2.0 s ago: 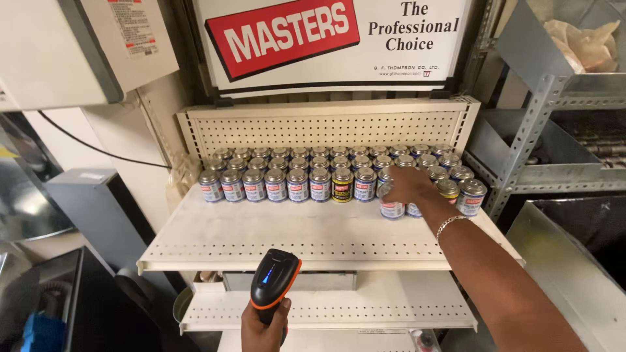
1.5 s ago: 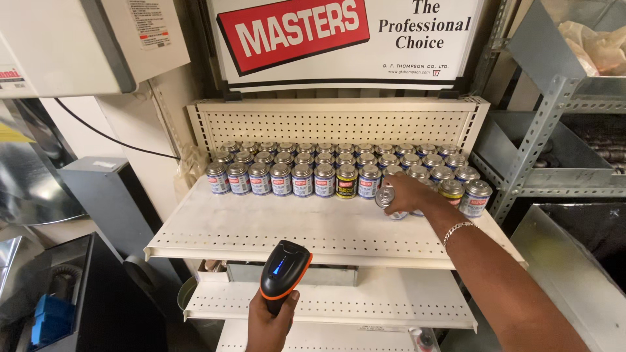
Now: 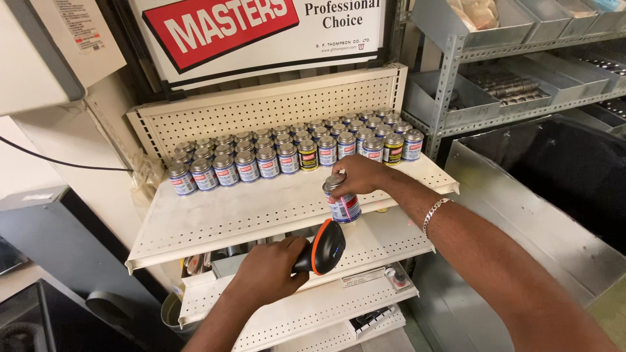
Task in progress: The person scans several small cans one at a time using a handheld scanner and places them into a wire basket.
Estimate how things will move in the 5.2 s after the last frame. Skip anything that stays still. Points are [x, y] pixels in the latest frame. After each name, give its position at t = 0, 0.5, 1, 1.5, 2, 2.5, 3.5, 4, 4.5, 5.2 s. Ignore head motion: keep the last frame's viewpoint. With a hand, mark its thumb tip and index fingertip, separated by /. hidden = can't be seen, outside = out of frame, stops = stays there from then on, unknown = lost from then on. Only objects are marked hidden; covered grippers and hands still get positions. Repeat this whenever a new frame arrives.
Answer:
black and orange barcode scanner: [324, 248] [315, 244] [358, 260] [447, 350] outside outside [427, 287] [299, 246] [284, 229] [280, 243]
small can with blue and white label: [341, 199] [354, 201] [503, 299] outside outside outside outside stops
left hand: [300, 272]/[300, 254] [311, 277]/[316, 246] [363, 279]/[365, 280] outside outside outside [431, 308]/[425, 316] [304, 267]/[297, 275] [297, 244]/[297, 251] [295, 258]/[293, 264]
right hand: [332, 199]/[342, 185] [353, 202]/[349, 184] [508, 307]/[498, 279] outside outside outside outside [423, 187]/[423, 178] [391, 148]/[368, 131] [376, 158]/[363, 146]

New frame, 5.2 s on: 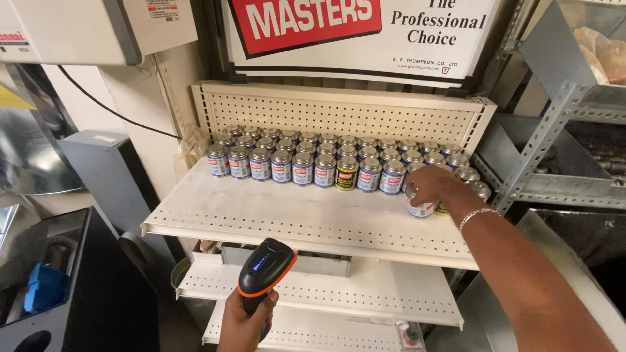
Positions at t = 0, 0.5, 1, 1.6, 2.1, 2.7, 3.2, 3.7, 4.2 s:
black and orange barcode scanner: [265, 270] [287, 284] [313, 302] [344, 298] [384, 320] [373, 346] outside outside [367, 289]
small can with blue and white label: [420, 200] [369, 233] [371, 261] [418, 272] outside outside outside stops
left hand: [274, 294]/[271, 299] [264, 308]/[263, 293] [274, 314]/[284, 297] [316, 328]/[323, 310] [386, 343]/[389, 338] outside outside outside [371, 315]/[366, 328]
right hand: [415, 205]/[405, 185] [363, 215]/[370, 214] [365, 246]/[377, 248] [411, 261]/[418, 243] outside outside outside outside outside

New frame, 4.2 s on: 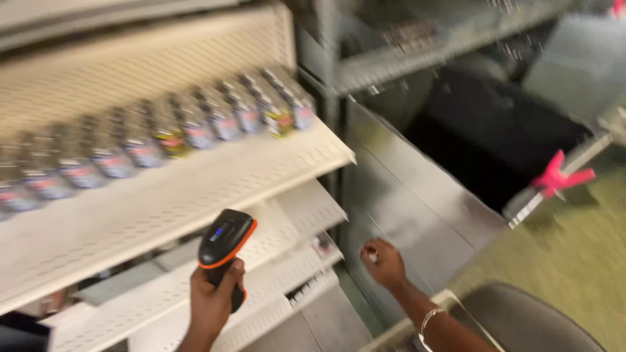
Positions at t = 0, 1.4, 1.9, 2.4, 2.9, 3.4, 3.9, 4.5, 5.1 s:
black and orange barcode scanner: [226, 242] [131, 232] [176, 238] [184, 267] [160, 308] [190, 281] [319, 278] [353, 307] [335, 304]
small can with yellow and black label: [278, 118] [276, 126] [267, 135] [217, 183] [193, 224] [285, 247] [469, 338] [442, 347] [444, 346]
left hand: [240, 262]/[242, 276] [153, 249]/[151, 249] [182, 257]/[177, 264] [154, 305]/[157, 272] [121, 349]/[119, 323] [197, 318]/[197, 311] [324, 297]/[325, 297] [359, 322]/[358, 326] [344, 320]/[340, 330]
right hand: [363, 251]/[365, 252] [268, 128]/[273, 111] [260, 134]/[259, 119] [214, 180]/[212, 155] [195, 217]/[200, 186] [312, 241]/[292, 216] [475, 343]/[460, 322] outside/[441, 344] outside/[460, 344]

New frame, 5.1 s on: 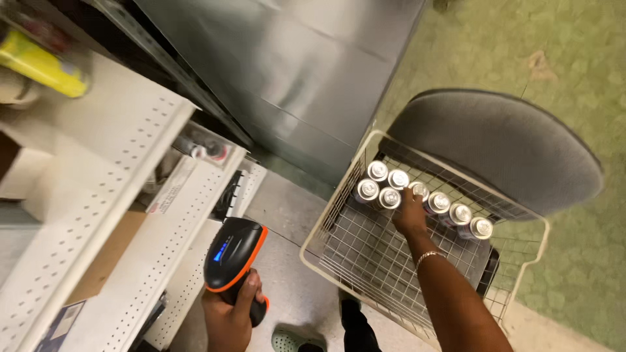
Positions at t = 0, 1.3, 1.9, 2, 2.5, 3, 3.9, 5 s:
black and orange barcode scanner: [235, 257] outside outside outside outside outside [105, 341] [326, 265]
small can with blue and white label: hidden outside outside outside hidden hidden [366, 202] [407, 201]
left hand: [255, 272]/[258, 283] outside outside outside outside outside outside [334, 290]/[328, 284]
right hand: [398, 212]/[405, 181] outside outside outside unknown

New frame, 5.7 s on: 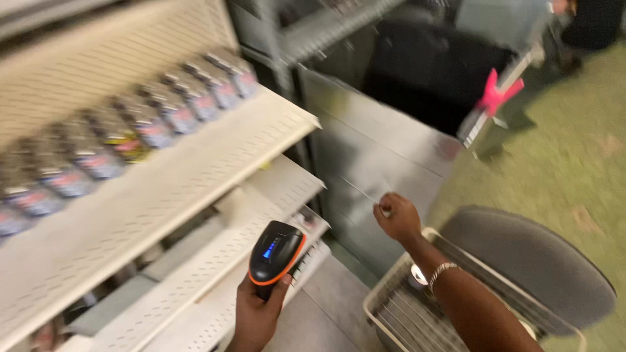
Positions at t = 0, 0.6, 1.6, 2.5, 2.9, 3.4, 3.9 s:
black and orange barcode scanner: [276, 255] [135, 267] [156, 210] [171, 241] [220, 244] [248, 228] [302, 229]
small can with blue and white label: [245, 81] [245, 81] [245, 83] [240, 124] [226, 175] [258, 165] [403, 216]
left hand: [288, 279]/[282, 285] [156, 285]/[154, 289] [177, 221]/[175, 225] [167, 276]/[152, 241] [198, 288]/[190, 264] [233, 269]/[227, 248] [311, 250]/[309, 251]
right hand: [376, 207]/[383, 213] [268, 107]/[265, 100] [240, 84]/[237, 71] [219, 112]/[240, 109] [204, 177]/[225, 153] [243, 163]/[256, 143] [403, 227]/[400, 197]

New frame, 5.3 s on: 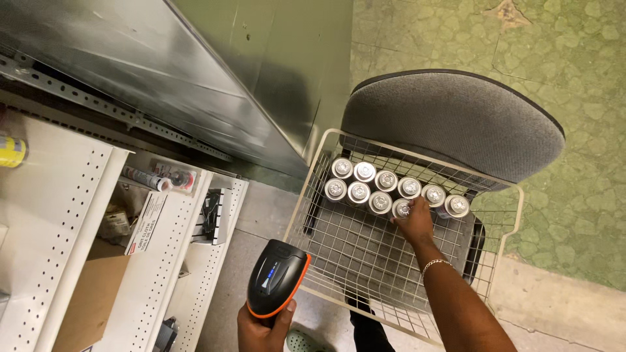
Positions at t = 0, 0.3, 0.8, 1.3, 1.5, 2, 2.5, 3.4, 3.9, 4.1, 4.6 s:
black and orange barcode scanner: [278, 280] [263, 278] outside outside outside outside outside outside outside outside outside
small can with blue and white label: outside outside outside outside outside outside outside hidden hidden outside [248, 210]
left hand: [292, 303]/[284, 307] [281, 304]/[276, 303] outside outside outside outside outside outside outside outside outside
right hand: [393, 220]/[409, 207] [400, 238]/[424, 214] [146, 199]/[174, 202] outside outside outside outside outside outside outside [268, 195]/[273, 162]

